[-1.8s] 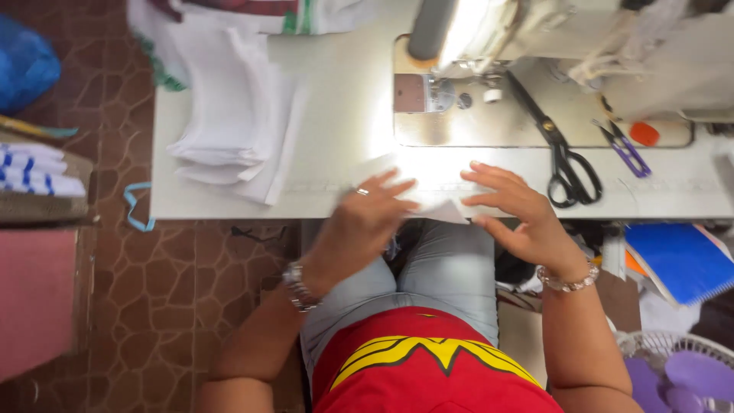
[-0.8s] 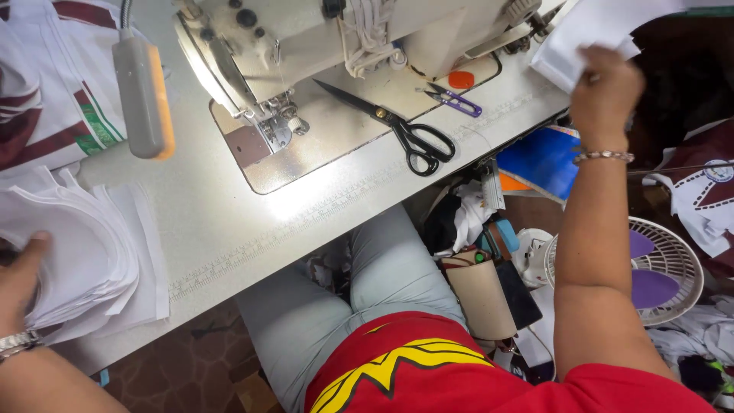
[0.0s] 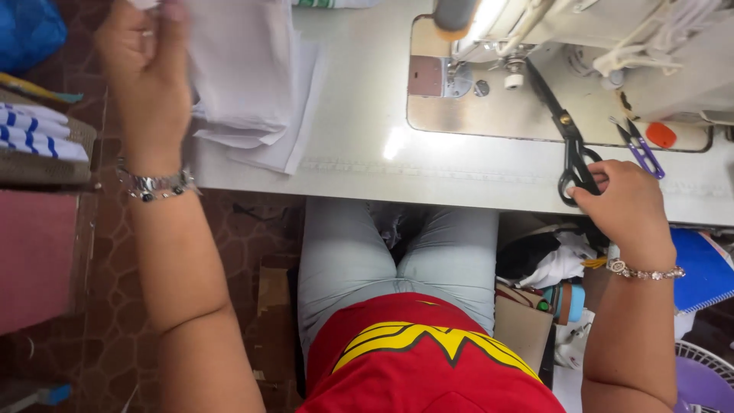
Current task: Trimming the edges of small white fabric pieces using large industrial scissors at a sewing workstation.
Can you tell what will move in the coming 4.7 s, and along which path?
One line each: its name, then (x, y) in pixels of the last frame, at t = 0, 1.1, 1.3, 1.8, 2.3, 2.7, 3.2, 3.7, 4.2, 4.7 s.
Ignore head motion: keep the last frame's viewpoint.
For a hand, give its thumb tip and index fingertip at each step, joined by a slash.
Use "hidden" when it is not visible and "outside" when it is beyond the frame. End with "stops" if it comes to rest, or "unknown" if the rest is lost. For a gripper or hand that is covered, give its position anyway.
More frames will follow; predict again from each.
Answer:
large black tailor's scissors: (568, 128) (483, 249) (474, 240) (469, 232) (460, 221) (460, 219) (517, 276) (545, 216) (540, 201) (525, 199)
small white fabric piece: (147, 9) (389, 176) (391, 176) (393, 177) (398, 185) (398, 184) (383, 147) (390, 158) stops
left hand: (182, 6)/(192, 34) (426, 193)/(433, 157) (427, 193)/(426, 154) (427, 196)/(427, 155) (429, 208)/(428, 166) (426, 211)/(426, 169) (410, 176)/(414, 156) (418, 194)/(421, 194) (415, 186)/(419, 197) (416, 186)/(419, 195)
right hand: (574, 188)/(589, 173) (502, 295)/(498, 307) (487, 280)/(489, 297) (479, 269)/(494, 298) (466, 259)/(481, 282) (463, 259)/(486, 284) (541, 324)/(543, 310) (557, 261)/(591, 246) (564, 241)/(589, 226) (547, 228)/(587, 220)

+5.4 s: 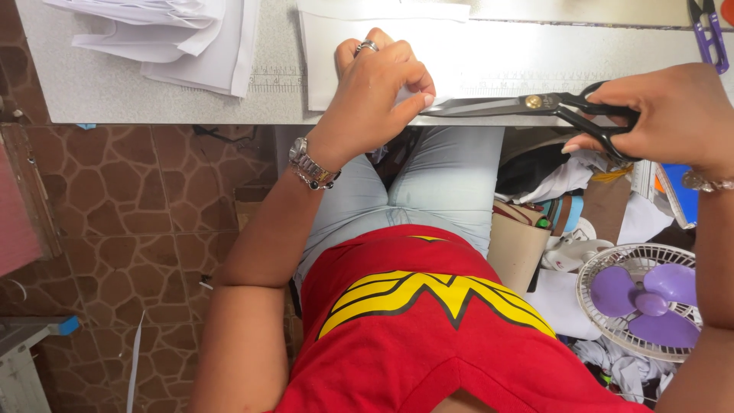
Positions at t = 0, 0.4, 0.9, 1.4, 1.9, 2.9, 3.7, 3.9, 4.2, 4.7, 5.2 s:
large black tailor's scissors: (541, 103) (524, 102) (492, 109) (458, 112) (432, 112) (598, 113) (565, 129) (551, 134) (543, 145) (550, 136) (540, 131)
small white fabric piece: (383, 57) (384, 60) (384, 62) (384, 65) (381, 63) (386, 56) (371, 90) (377, 72) (373, 65) (374, 60) (373, 59)
left hand: (425, 92)/(421, 105) (427, 86)/(423, 102) (424, 69)/(423, 80) (419, 39)/(416, 48) (400, 33)/(407, 67) (452, 173)/(426, 181) (372, 118)/(407, 93) (365, 121)/(418, 100) (405, 126)/(413, 111) (420, 114)/(418, 114) (415, 103)/(417, 113)
right hand: (571, 141)/(612, 119) (560, 132)/(598, 127) (517, 144)/(574, 135) (482, 149)/(539, 139) (457, 151)/(510, 135) (602, 178)/(619, 177) (574, 185)/(605, 162) (568, 190)/(597, 161) (565, 197)/(590, 166) (563, 177)/(606, 163) (561, 166)/(598, 161)

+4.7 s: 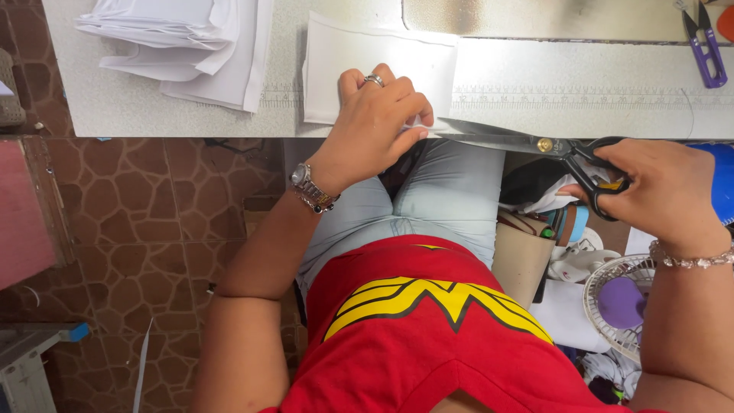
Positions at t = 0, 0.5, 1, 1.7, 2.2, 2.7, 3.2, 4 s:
large black tailor's scissors: (553, 147) (542, 142) (543, 139) (516, 123) (492, 120) (490, 126) (459, 124) (418, 125)
left hand: (424, 127)/(422, 126) (419, 116)/(421, 125) (423, 112)/(419, 124) (420, 102)/(418, 120) (413, 83)/(409, 86) (373, 113)/(368, 123) (374, 107)/(367, 114) (372, 84)/(370, 89)
right hand: (567, 186)/(609, 173) (564, 176)/(600, 171) (556, 172)/(612, 175) (541, 154)/(589, 156) (541, 140)/(551, 154) (514, 159)/(561, 160) (483, 157)/(508, 153) (449, 159)/(457, 153)

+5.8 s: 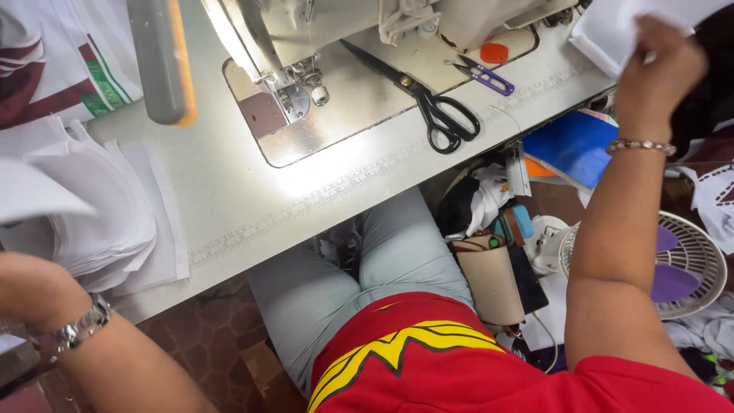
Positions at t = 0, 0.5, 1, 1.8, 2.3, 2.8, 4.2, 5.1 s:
large black tailor's scissors: (415, 88) (419, 85) (449, 173) (399, 233) (381, 219) (394, 213) (440, 178) (427, 180)
small white fabric piece: (642, 23) (582, 51) hidden hidden hidden hidden hidden hidden
small white fabric piece: (34, 193) (268, 193) (275, 210) (288, 217) (293, 225) (270, 228) (268, 220) (268, 220)
left hand: (29, 260)/(41, 263) (310, 188)/(334, 158) (314, 210)/(304, 212) (330, 203)/(299, 173) (336, 212)/(299, 182) (322, 208)/(287, 176) (314, 228)/(312, 233) (312, 224)/(311, 232)
right hand: (645, 48)/(641, 20) (446, 140)/(449, 113) (454, 233)/(459, 220) (401, 276)/(424, 288) (385, 264)/(414, 277) (399, 256)/(432, 270) (466, 197)/(477, 179) (457, 182)/(464, 180)

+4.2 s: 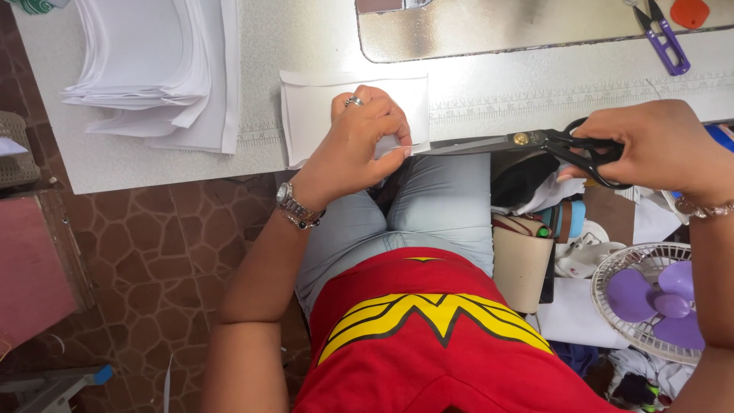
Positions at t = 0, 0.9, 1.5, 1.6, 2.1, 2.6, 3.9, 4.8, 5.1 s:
large black tailor's scissors: (530, 140) (515, 137) (498, 136) (499, 135) (470, 143) (443, 150) (395, 158) (544, 113) (528, 137)
left hand: (404, 147)/(400, 152) (404, 141)/(400, 150) (375, 146)/(367, 144) (376, 157)/(369, 146) (369, 144)/(364, 153) (367, 141)/(363, 145) (367, 94)/(359, 102) (358, 137)/(355, 102) (349, 150)/(357, 124)
right hand: (571, 173)/(594, 157) (571, 153)/(581, 153) (567, 146)/(543, 156) (566, 144)/(549, 149) (505, 172)/(533, 155) (473, 190)/(510, 169) (431, 191)/(449, 188) (530, 171)/(548, 163) (526, 194)/(549, 179)

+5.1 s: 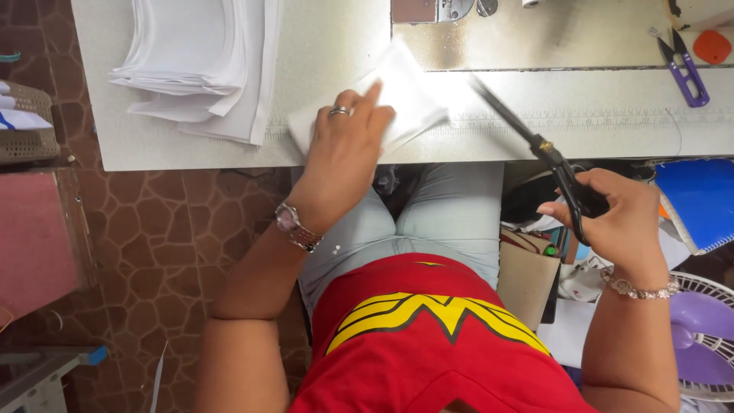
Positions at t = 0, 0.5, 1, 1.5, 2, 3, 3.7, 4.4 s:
large black tailor's scissors: (547, 153) (540, 172) (527, 176) (520, 175) (502, 169) (446, 165) (426, 163) (415, 155)
small white fabric piece: (369, 112) (377, 104) (377, 103) (379, 103) (385, 108) (388, 116) stops
left hand: (371, 150)/(383, 126) (396, 153)/(424, 151) (414, 150)/(413, 160) (411, 149)/(412, 161) (412, 143)/(416, 158) (412, 102)/(414, 114) (407, 91)/(405, 97) (402, 84)/(404, 92)
right hand: (541, 207)/(565, 195) (556, 217)/(586, 189) (543, 215)/(574, 198) (540, 211)/(572, 204) (529, 201)/(540, 199) (465, 199)/(508, 192) (443, 193)/(488, 190) (444, 184)/(474, 187)

